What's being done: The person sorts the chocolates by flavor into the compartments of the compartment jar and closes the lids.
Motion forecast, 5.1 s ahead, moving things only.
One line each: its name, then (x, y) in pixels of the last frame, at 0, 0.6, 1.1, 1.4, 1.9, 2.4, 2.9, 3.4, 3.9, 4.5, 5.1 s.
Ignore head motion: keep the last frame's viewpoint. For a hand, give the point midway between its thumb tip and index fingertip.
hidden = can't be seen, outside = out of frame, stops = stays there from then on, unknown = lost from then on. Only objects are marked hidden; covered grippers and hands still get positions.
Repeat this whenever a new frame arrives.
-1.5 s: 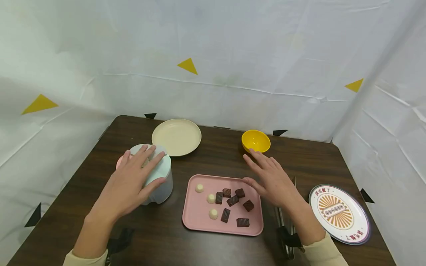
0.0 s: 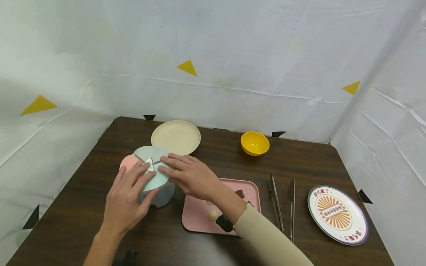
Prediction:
compartment jar with pastel flip lids: (150, 178) (159, 182) (160, 183) (160, 183) (161, 184) (161, 184) (161, 185) hidden hidden (162, 185) (162, 185)
metal tongs: (284, 212) (284, 212) (284, 212) (284, 212) (284, 212) (284, 212) (284, 212) (284, 212) (284, 212) (289, 212) (293, 212)
left hand: (161, 178) (169, 184) (168, 181) (165, 177) (159, 170) stops
right hand: (169, 173) (179, 179) (179, 176) (178, 168) (180, 164) (180, 163) (193, 166) (249, 178) (279, 195) (284, 204) (288, 202)

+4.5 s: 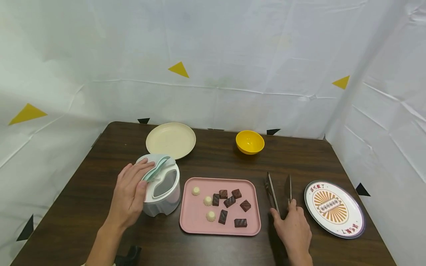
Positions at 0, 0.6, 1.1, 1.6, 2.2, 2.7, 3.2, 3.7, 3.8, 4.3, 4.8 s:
metal tongs: (283, 208) (287, 207) (279, 210) (274, 216) (273, 216) (273, 217) (274, 211) (249, 200) (242, 197) (208, 190) (201, 189)
square brown chocolate: (246, 205) (246, 205) (246, 205) (246, 205) (247, 205) (246, 203) (244, 193) (217, 182) (209, 181) (177, 177) (168, 179)
right hand: (281, 201) (285, 199) (276, 204) (269, 211) (268, 211) (268, 211) (268, 205) (248, 195) (240, 194) (211, 186) (200, 186)

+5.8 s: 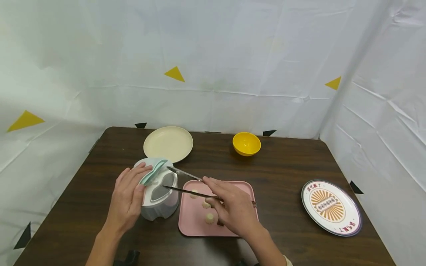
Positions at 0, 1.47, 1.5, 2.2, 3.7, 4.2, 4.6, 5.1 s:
metal tongs: (204, 189) (261, 202) (261, 201) (261, 202) (226, 189) (202, 190) (198, 191) (198, 191)
square brown chocolate: (232, 193) (232, 193) (232, 193) (232, 193) (197, 178) (169, 183) (166, 185) hidden
right hand: (208, 187) (257, 197) (257, 197) (256, 198) (227, 187) (203, 188) stops

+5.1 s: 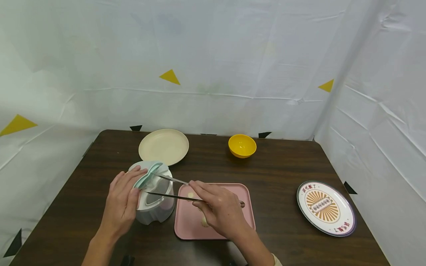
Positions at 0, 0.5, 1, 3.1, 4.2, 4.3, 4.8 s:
metal tongs: (193, 193) (213, 188) (243, 192) (244, 197) (200, 193) (197, 193) (189, 194)
square brown chocolate: (217, 198) (217, 198) (217, 198) (222, 185) (170, 183) (166, 185) (160, 188)
right hand: (194, 190) (213, 185) (240, 189) (241, 192) (202, 191) (198, 191) (192, 192)

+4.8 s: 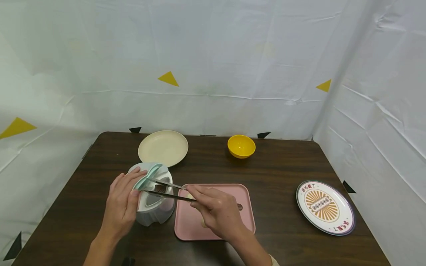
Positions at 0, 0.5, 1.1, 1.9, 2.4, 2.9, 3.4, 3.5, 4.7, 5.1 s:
metal tongs: (188, 194) (188, 196) (188, 196) (207, 192) (245, 190) (267, 201) (271, 206) (271, 207) (271, 210) (273, 215)
right hand: (192, 193) (192, 193) (191, 194) (209, 190) (246, 185) (267, 192) (272, 198) (272, 199) (272, 196) (250, 183)

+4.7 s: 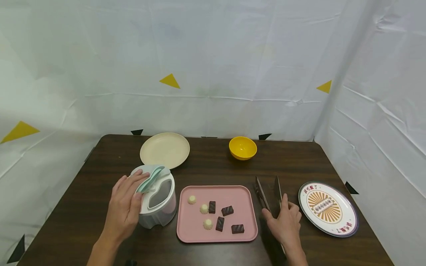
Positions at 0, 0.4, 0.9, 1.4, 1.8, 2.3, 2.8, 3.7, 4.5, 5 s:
right hand: (274, 197) (252, 184) (192, 186) (172, 182) (168, 184) (168, 189) (167, 192) (169, 190) (168, 191) (160, 205)

